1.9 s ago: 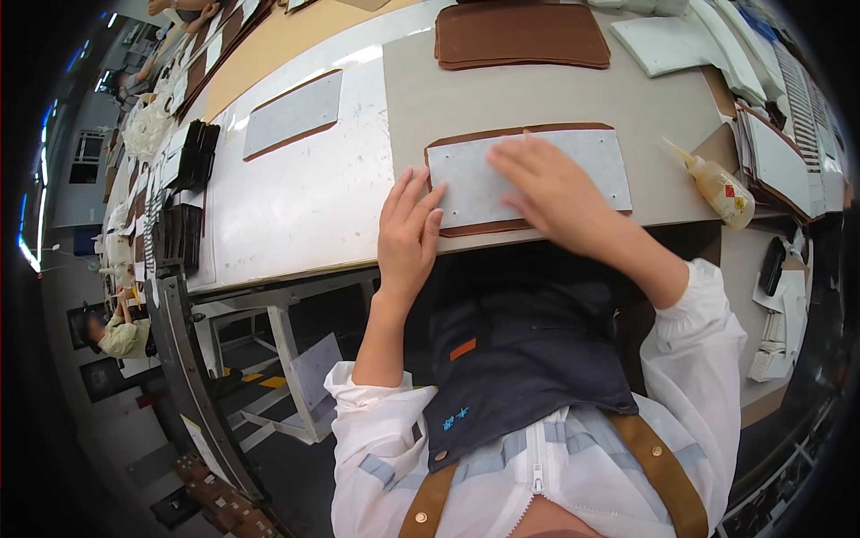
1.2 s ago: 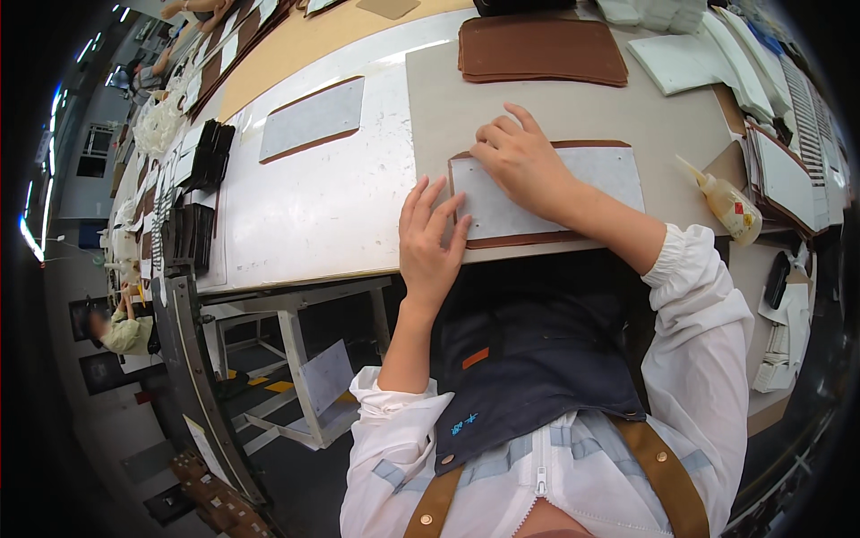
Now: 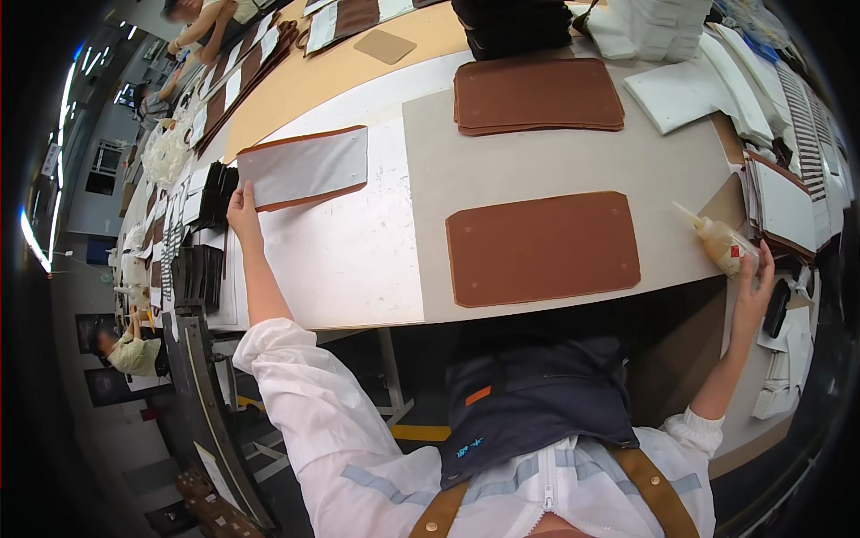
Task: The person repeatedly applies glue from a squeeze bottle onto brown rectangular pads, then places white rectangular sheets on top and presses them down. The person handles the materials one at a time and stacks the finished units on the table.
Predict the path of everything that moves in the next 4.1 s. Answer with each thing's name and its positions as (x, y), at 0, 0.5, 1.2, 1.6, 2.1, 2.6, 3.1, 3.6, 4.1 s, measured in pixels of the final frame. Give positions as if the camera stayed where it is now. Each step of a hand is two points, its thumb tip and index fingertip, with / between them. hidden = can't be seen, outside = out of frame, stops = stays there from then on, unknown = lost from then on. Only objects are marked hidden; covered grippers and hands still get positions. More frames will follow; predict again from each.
brown pad with white sheet glued on: (304, 168) (317, 170) stops
glue squeeze bottle: (724, 245) (731, 246) (718, 241) (705, 234) (701, 240) (697, 241) (691, 245) (646, 247) (570, 250)
left hand: (248, 184)/(252, 184) (376, 150)/(353, 127) (303, 174)/(306, 171) (284, 183)/(308, 183) (277, 187)/(307, 206) (278, 186)/(308, 184) (277, 186)/(308, 189) (276, 187)/(307, 194) (276, 187)/(308, 197)
right hand: (750, 256)/(760, 242) (753, 260)/(754, 244) (726, 237)/(738, 218) (718, 236)/(721, 218) (711, 241)/(731, 229) (707, 243)/(728, 230) (698, 246)/(723, 233) (644, 252)/(690, 228) (571, 259)/(622, 221)

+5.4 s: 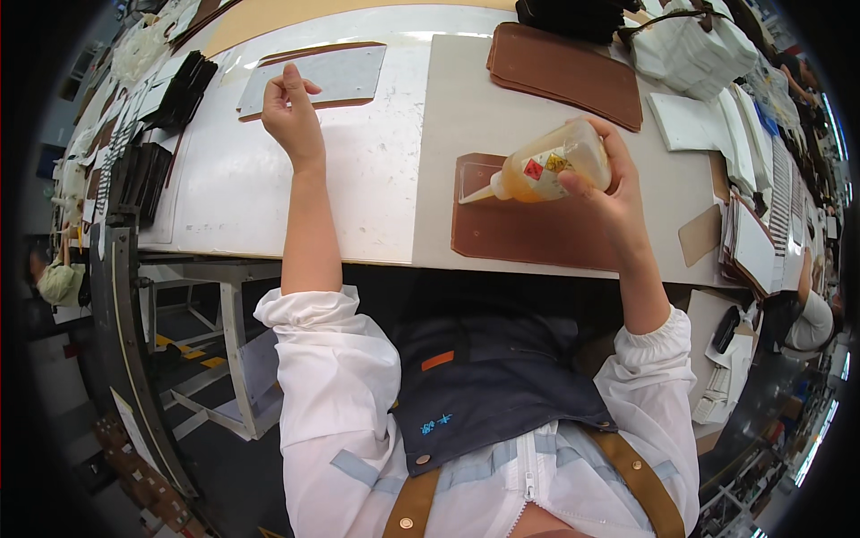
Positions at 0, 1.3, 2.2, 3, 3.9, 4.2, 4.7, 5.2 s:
glue squeeze bottle: (551, 165) (697, 193) (702, 258) (668, 325) (569, 312) (540, 300) (638, 319) (589, 312)
right hand: (556, 178)/(572, 124) (715, 190)/(716, 173) (728, 257)/(718, 230) (667, 336)/(694, 329) (549, 332)/(609, 309) (526, 328)/(582, 286) (653, 339)/(667, 311) (584, 336)/(627, 301)

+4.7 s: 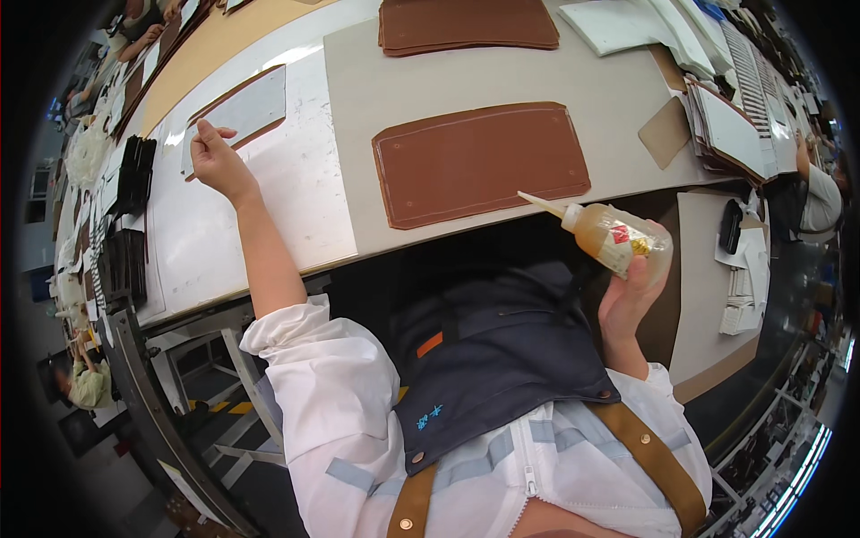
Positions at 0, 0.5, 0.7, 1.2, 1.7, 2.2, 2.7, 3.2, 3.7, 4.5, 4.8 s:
glue squeeze bottle: (617, 239) (552, 248) (514, 251) (678, 155) stops
white rectangular sheet: (611, 26) (611, 26) (611, 26) (611, 26) (611, 26) (619, 27) outside outside outside (460, 88) (452, 98)
left hand: (201, 120)/(224, 136) (199, 122)/(223, 137) (200, 121)/(224, 138) (200, 122)/(223, 139) (219, 112)/(233, 106) (368, 34)/(383, 30) (604, 69)/(605, 39) outside outside (276, 76)/(292, 95) (280, 75)/(296, 96)
right hand: (640, 256)/(650, 223) (553, 274)/(593, 223) (505, 283)/(550, 224) (716, 190)/(696, 151) (653, 76)/(657, 62) (595, 53)/(591, 48) (638, 1)/(632, 3) (600, 21)/outside (433, 90)/(418, 34) (601, 68)/(566, 72) (565, 92)/(541, 94)

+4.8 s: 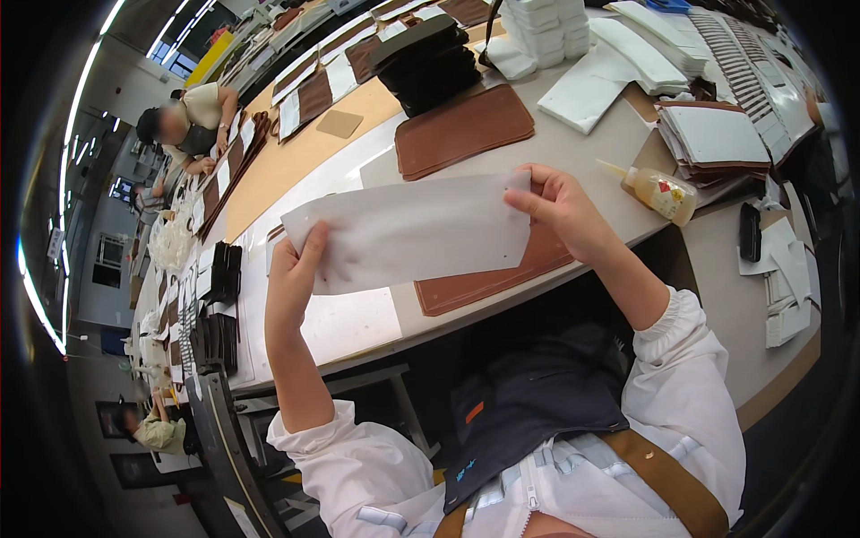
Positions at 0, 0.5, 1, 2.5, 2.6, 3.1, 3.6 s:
white rectangular sheet: (411, 231) (466, 227) (485, 236) (634, 50) stops
left hand: (324, 223)/(340, 231) (387, 232)/(401, 242) (406, 247)/(421, 269) (391, 248)/(405, 234) (373, 258)/(388, 246) (387, 254)/(401, 243) (396, 263)/(409, 250)
right hand: (510, 189)/(500, 195) (539, 195)/(533, 181) (559, 200)/(554, 183) (640, 98)/(639, 94) (643, 104)/(644, 101) (578, 123)/(584, 117) (584, 119)/(578, 114)

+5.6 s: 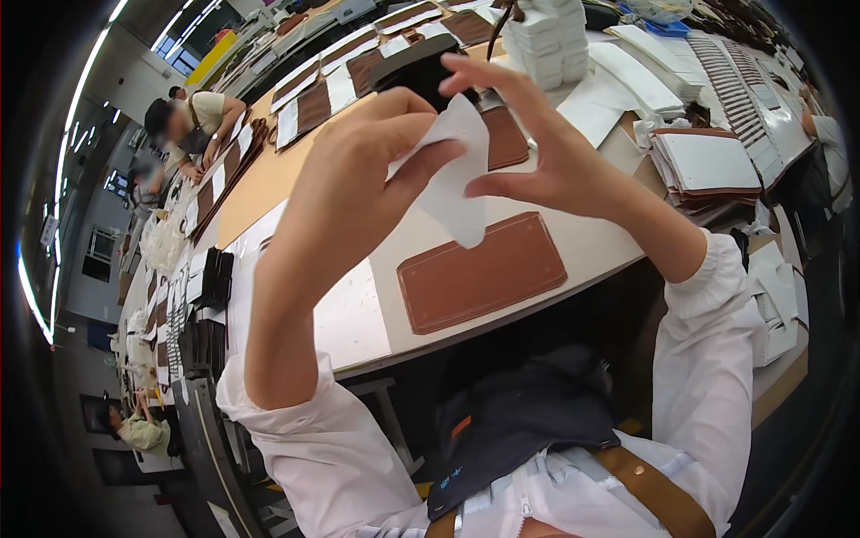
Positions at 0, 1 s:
white rectangular sheet: (450, 168) (473, 271)
left hand: (449, 146)/(442, 138) (386, 270)/(413, 284)
right hand: (471, 167)/(460, 98) (540, 236)/(532, 229)

